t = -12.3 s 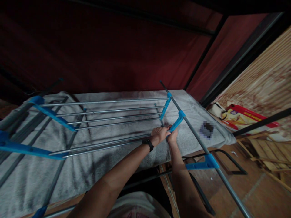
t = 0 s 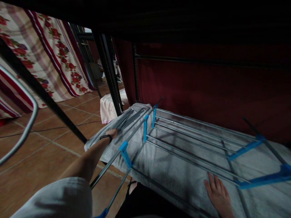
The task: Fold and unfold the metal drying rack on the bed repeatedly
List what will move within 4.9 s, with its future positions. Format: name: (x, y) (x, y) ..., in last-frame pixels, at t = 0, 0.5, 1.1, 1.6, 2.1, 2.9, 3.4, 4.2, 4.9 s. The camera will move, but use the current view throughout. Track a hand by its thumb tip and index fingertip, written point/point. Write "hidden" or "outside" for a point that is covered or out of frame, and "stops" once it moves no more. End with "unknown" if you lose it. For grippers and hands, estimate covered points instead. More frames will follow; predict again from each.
loose silver metal rod: hidden hidden (129, 114) (150, 104) (169, 111) (195, 153) (177, 163) (182, 168) (181, 156)
right hand: (212, 191)/(205, 183) (212, 190)/(205, 182) (208, 187)/(204, 178) (206, 183)/(207, 174) (206, 180)/(208, 172) (205, 180)/(208, 172) (206, 181)/(208, 172) (214, 185)/(210, 178) (245, 184)/(239, 179)

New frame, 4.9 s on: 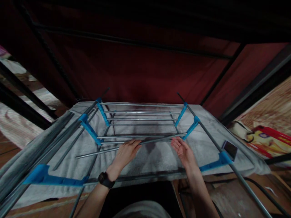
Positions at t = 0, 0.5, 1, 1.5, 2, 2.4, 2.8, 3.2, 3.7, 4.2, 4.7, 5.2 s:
loose silver metal rod: (138, 144) (145, 136) (145, 131) (142, 126) (141, 126) (146, 126) (148, 127) (147, 125) (148, 123) (149, 124) (147, 124) (146, 125)
left hand: (140, 146)/(142, 143) (147, 138)/(147, 135) (148, 133)/(148, 131) (148, 129)/(148, 126) (148, 128)/(149, 126) (149, 130)/(148, 128) (148, 130)/(148, 128) (122, 129)/(125, 126) (87, 135)/(84, 131) (89, 120)/(89, 121) (91, 116)/(92, 124) (88, 116)/(91, 122)
right hand: (181, 141)/(178, 139) (182, 129)/(180, 127) (182, 125)/(181, 124) (181, 127)/(180, 126) (180, 130)/(176, 126) (169, 131)/(168, 124) (164, 130)/(162, 124) (164, 129)/(162, 124) (165, 129)/(163, 124) (166, 129)/(164, 124) (154, 130)/(152, 124) (96, 127)/(95, 128)

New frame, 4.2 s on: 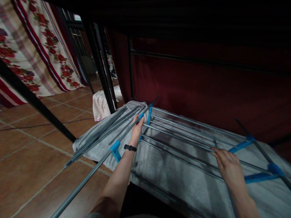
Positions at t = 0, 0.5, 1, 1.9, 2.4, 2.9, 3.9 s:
left hand: (144, 117)/(143, 118) (145, 115)/(144, 121) (145, 114)/(144, 119) (136, 115)/(140, 120) (136, 114)/(139, 121) unknown
right hand: (213, 156)/(211, 149) (198, 151)/(197, 142) (147, 125)/(144, 125) (144, 123)/(143, 121) stops

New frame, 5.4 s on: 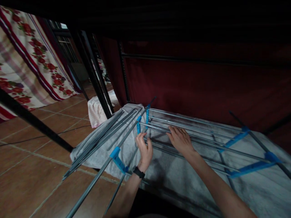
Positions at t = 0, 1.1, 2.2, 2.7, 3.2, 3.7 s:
left hand: (148, 138)/(146, 133) (141, 119)/(139, 121) unknown
right hand: (168, 134)/(168, 128) (171, 134)/(170, 134) (180, 137)/(181, 133) (186, 138)/(190, 138) (187, 138)/(191, 139) (188, 139)/(191, 140)

